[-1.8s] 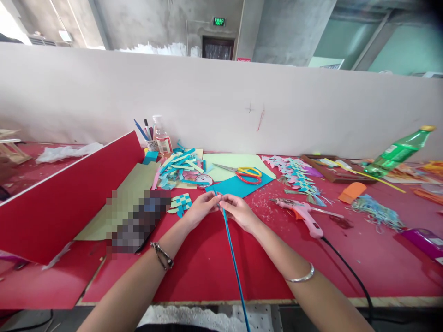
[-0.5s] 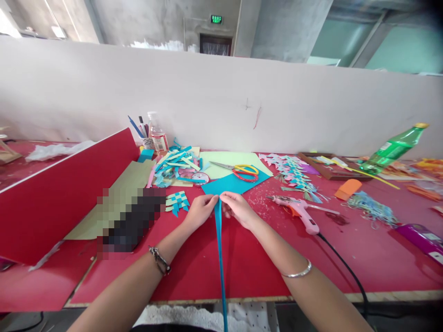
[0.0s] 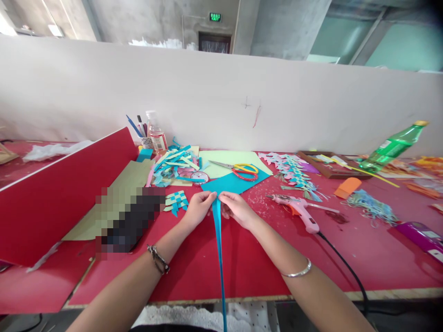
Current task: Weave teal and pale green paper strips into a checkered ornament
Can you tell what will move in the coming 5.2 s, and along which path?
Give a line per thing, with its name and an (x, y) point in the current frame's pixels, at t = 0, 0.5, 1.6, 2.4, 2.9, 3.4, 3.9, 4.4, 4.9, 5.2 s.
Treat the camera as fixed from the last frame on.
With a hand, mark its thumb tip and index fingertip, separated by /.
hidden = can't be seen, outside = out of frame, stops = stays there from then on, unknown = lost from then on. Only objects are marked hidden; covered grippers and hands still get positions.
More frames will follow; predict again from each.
teal paper strip: (219, 247) (221, 250) (215, 250) (215, 249) (218, 247) (217, 240) (216, 235) (218, 233) (216, 227) (214, 222)
left hand: (219, 193)/(214, 206) (221, 196)/(217, 208) (219, 192)/(219, 208) (221, 194)/(223, 211) (221, 194)/(219, 209) (216, 190)/(214, 207) (218, 192)/(215, 208) (219, 194)/(219, 209) (221, 194)/(220, 209) (217, 191)/(216, 206)

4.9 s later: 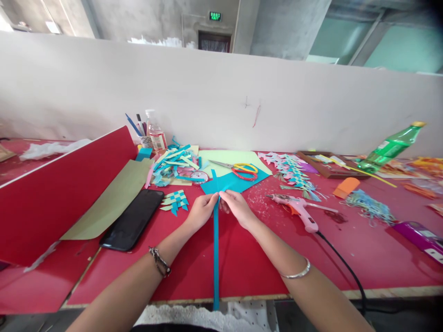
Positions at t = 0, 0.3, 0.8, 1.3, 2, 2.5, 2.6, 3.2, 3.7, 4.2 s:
teal paper strip: (216, 226) (214, 222) (215, 216) (217, 214) (215, 210) (215, 207) (216, 205) (217, 201) (216, 198) (213, 194)

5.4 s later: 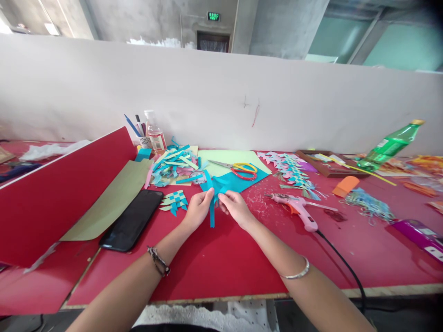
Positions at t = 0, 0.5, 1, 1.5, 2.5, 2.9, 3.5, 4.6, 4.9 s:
teal paper strip: (213, 188) (213, 186) (213, 184) (214, 185) (221, 185) (216, 187) (215, 206) (228, 205) (224, 204)
left hand: (215, 190)/(216, 207) (215, 190)/(216, 208) (216, 191)/(216, 209) (216, 191)/(213, 209) (216, 191)/(214, 209) (215, 190)/(213, 207) (215, 191)/(217, 204) (226, 208)/(221, 218) (224, 200)/(225, 207)
right hand: (219, 193)/(223, 204) (218, 193)/(224, 205) (218, 193)/(223, 205) (217, 194)/(223, 206) (220, 192)/(224, 205) (216, 195)/(220, 207) (219, 199)/(217, 208) (225, 189)/(224, 188) (226, 187)/(228, 188)

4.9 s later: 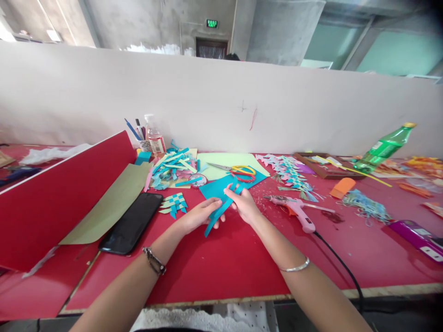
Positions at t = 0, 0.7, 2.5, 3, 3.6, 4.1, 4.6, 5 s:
teal paper strip: (223, 207) (218, 195) (219, 210) stops
pale green paper strip: hidden hidden hidden hidden (121, 183) (143, 152) (249, 253) (250, 252)
left hand: (223, 202)/(224, 209) (220, 202)/(220, 210) (126, 201)/(117, 200) (119, 200)/(115, 203) (121, 200)/(114, 203) (181, 190)/(182, 191) (222, 256)/(225, 250) (219, 257)/(223, 259)
right hand: (225, 189)/(227, 190) (235, 181)/(233, 178) (224, 195)/(227, 198) (225, 195)/(227, 198) (225, 195)/(227, 197) (242, 179)/(241, 182) (245, 267)/(239, 257) (235, 263)/(229, 259)

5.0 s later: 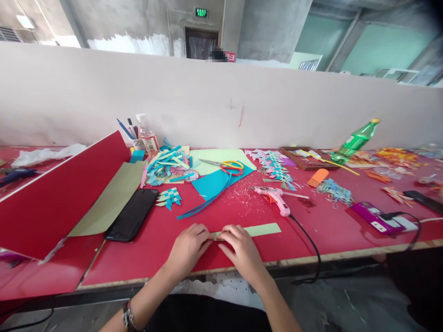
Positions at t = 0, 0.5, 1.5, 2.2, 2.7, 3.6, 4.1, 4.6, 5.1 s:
pale green paper strip: (234, 233) (233, 234) (225, 235) (225, 235) (224, 234) (228, 234) stops
left hand: (209, 239)/(212, 241) (200, 240)/(204, 243) (190, 239)/(188, 243) (188, 239)/(190, 243) (189, 237)/(189, 241) (181, 238)/(190, 236) (207, 271)/(206, 244) (212, 274)/(211, 242) (217, 272)/(213, 237)
right hand: (222, 242)/(217, 240) (212, 243)/(207, 241) (208, 235)/(208, 240) (204, 238)/(205, 243) (207, 236)/(211, 240) (207, 236)/(211, 240) (207, 234)/(211, 239) (221, 234)/(224, 238) (239, 231)/(243, 237)

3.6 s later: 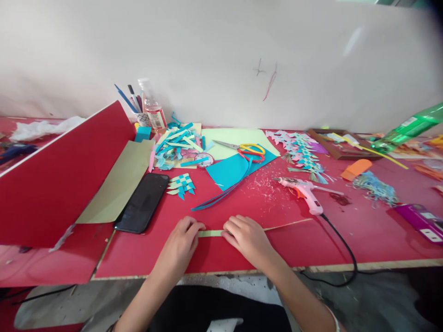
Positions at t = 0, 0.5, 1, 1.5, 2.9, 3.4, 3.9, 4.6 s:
left hand: (196, 232)/(206, 230) (226, 269)/(224, 240) (232, 274)/(230, 238) (237, 272)/(233, 233) (235, 269)/(232, 231) (236, 267)/(232, 231) (234, 265)/(231, 231) (233, 250)/(232, 231)
right hand: (225, 230)/(230, 235) (225, 229)/(229, 234) (241, 230)/(244, 234) (262, 228)/(266, 234) (277, 227)/(283, 231) (285, 226)/(293, 230) (301, 225)/(304, 230) (281, 234)/(271, 218)

